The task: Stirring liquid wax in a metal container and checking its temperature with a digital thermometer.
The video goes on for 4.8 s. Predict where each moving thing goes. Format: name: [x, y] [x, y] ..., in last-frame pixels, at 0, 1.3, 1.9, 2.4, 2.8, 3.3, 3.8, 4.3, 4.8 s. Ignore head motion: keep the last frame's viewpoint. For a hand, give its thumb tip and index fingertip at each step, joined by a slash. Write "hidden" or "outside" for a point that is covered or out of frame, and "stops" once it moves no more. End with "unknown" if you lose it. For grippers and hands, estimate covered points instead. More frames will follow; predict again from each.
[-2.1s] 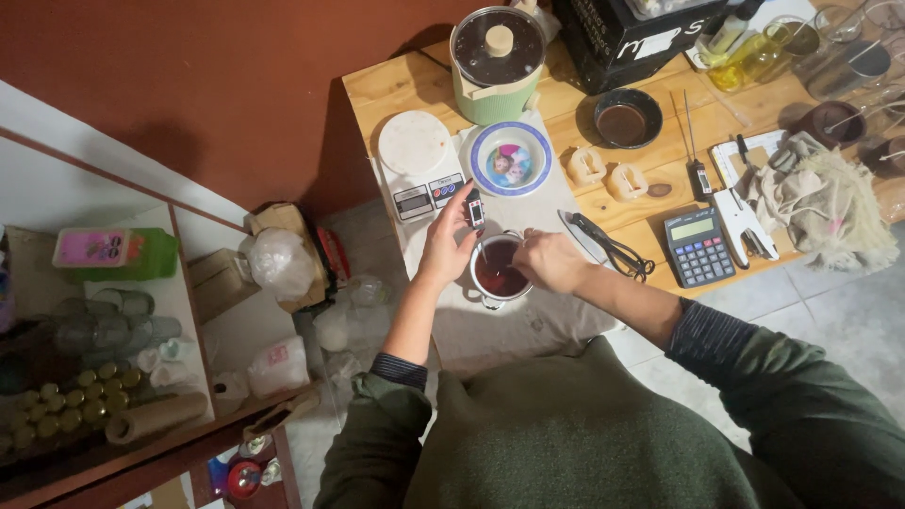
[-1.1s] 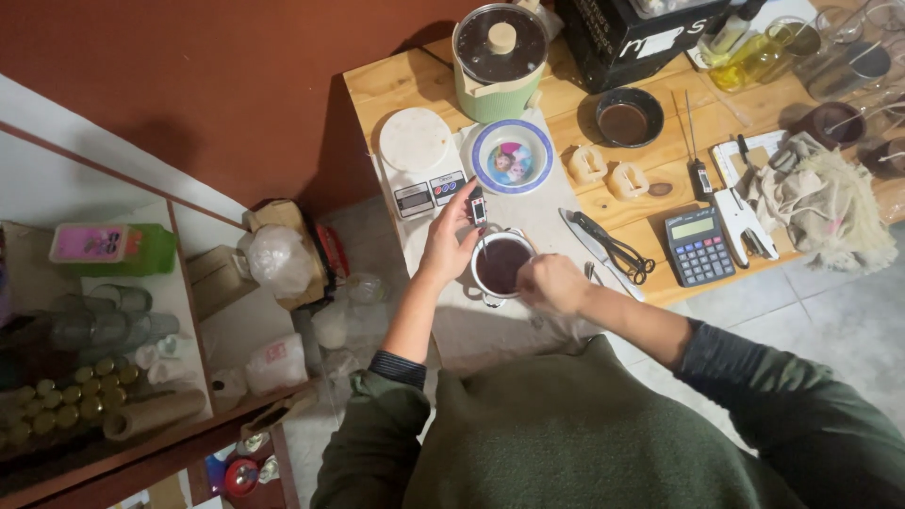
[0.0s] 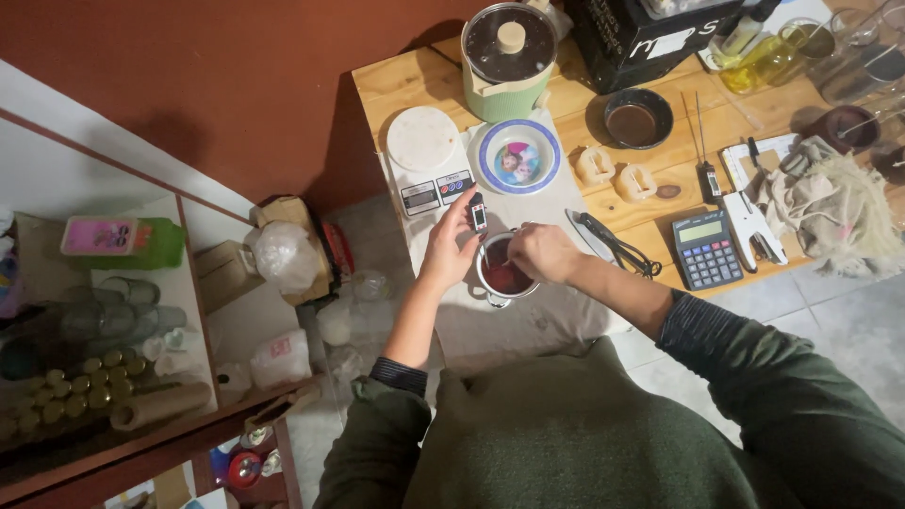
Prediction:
thin wooden stirring stick: [509, 260] [521, 292] [524, 290] [515, 265] [521, 260] [526, 287] [514, 268] [512, 254] [524, 247]
right hand: [517, 259]/[518, 258] [533, 289]/[528, 286] [533, 288]/[533, 286] [525, 268]/[524, 264] [532, 265]/[535, 265] [534, 289]/[535, 284] [527, 268]/[524, 266] [520, 261]/[522, 258] [531, 255]/[533, 254]

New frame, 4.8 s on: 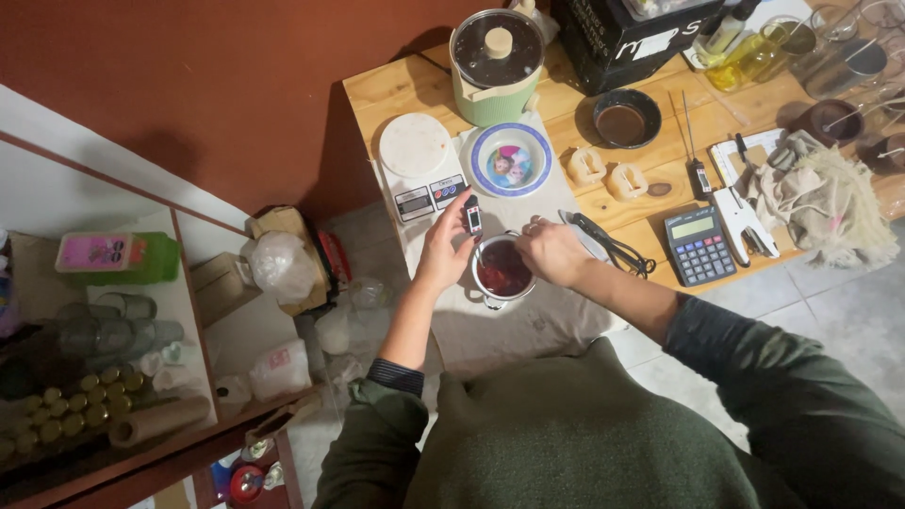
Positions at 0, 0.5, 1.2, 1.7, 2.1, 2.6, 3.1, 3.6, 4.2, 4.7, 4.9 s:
thin wooden stirring stick: [518, 247] [525, 247] [507, 251] [515, 248] [523, 256] [523, 274] [521, 278] [518, 277] [521, 265] [518, 271] [513, 249]
right hand: [525, 255]/[527, 254] [532, 259]/[536, 256] [514, 255]/[516, 253] [522, 253]/[526, 253] [534, 270]/[534, 267] [532, 276]/[534, 274] [529, 276]/[529, 274] [529, 281]/[527, 279] [531, 271]/[532, 267] [530, 273]/[529, 268] [521, 257]/[524, 254]

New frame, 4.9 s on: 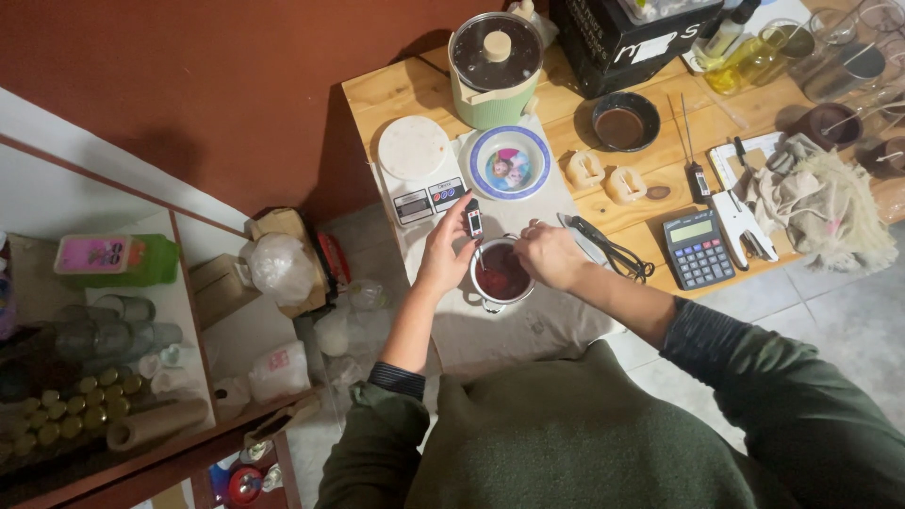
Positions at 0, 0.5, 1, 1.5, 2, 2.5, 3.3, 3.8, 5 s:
thin wooden stirring stick: [515, 252] [517, 251] [518, 251] [524, 282] [516, 257] [515, 259] [511, 255] [529, 282] [520, 252]
right hand: [522, 259]/[525, 256] [525, 261]/[528, 257] [527, 260]/[530, 255] [534, 286]/[532, 282] [525, 258]/[526, 258] [525, 264]/[523, 262] [519, 260]/[520, 258] [535, 279]/[537, 275] [527, 258]/[525, 258]

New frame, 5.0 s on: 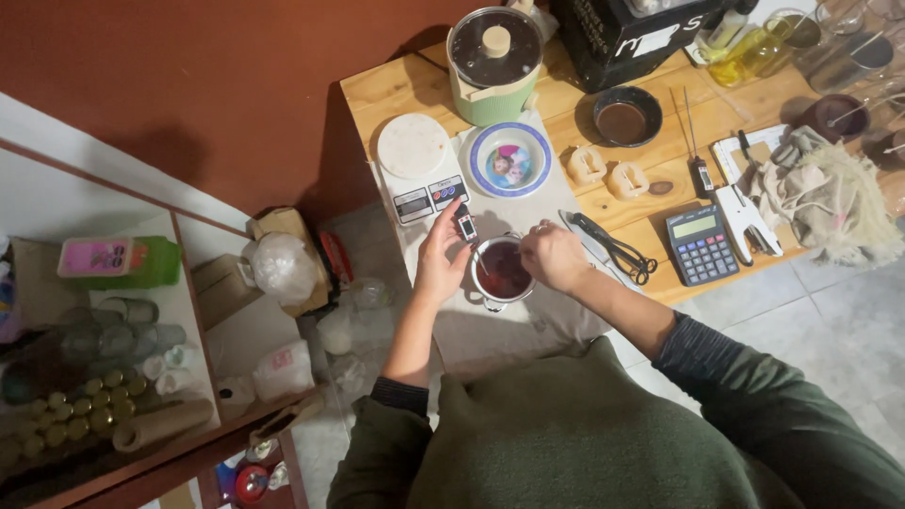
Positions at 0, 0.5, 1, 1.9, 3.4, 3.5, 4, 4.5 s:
thin wooden stirring stick: [520, 249] [525, 277] [520, 284] [512, 250] [520, 248] [513, 246] [512, 248] [520, 248]
right hand: [528, 255]/[526, 255] [536, 279]/[534, 276] [531, 285]/[526, 281] [519, 258]/[519, 253] [531, 261]/[531, 254] [522, 255]/[525, 251] [523, 257]/[525, 254] [529, 261]/[530, 257]

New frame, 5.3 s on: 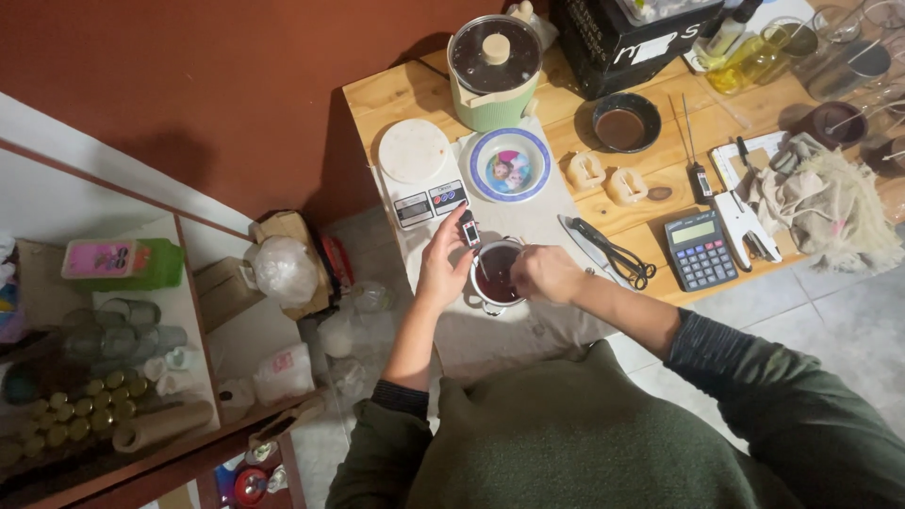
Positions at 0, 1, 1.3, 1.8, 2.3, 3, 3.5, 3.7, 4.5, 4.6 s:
thin wooden stirring stick: [513, 284] [512, 277] [515, 252] [515, 253] [515, 252] [508, 267] [504, 266] [514, 285] [510, 253] [507, 264]
right hand: [524, 285]/[519, 280] [523, 279]/[519, 276] [522, 263]/[524, 258] [524, 265]/[526, 259] [525, 263]/[526, 259] [517, 271]/[517, 269] [515, 270]/[515, 267] [526, 288]/[524, 282] [521, 259]/[521, 257] [520, 269]/[518, 265]

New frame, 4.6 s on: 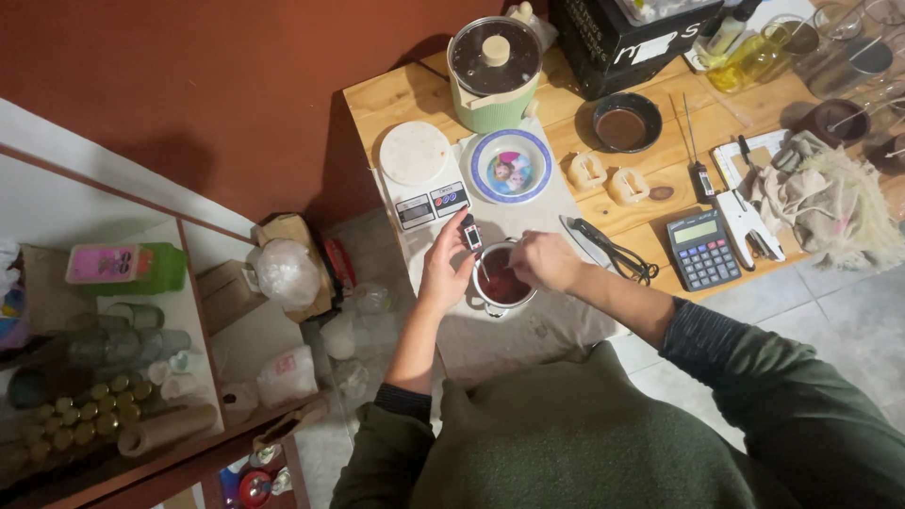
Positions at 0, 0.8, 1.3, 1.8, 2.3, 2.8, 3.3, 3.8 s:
thin wooden stirring stick: [509, 266] [527, 275] [527, 255] [520, 293] [513, 304] [538, 257] [529, 247] [526, 267]
right hand: [523, 270]/[520, 266] [537, 281]/[533, 277] [532, 261]/[532, 258] [530, 298]/[528, 292] [519, 307]/[522, 302] [523, 299]/[525, 293] [528, 274]/[527, 270] [527, 292]/[525, 287]

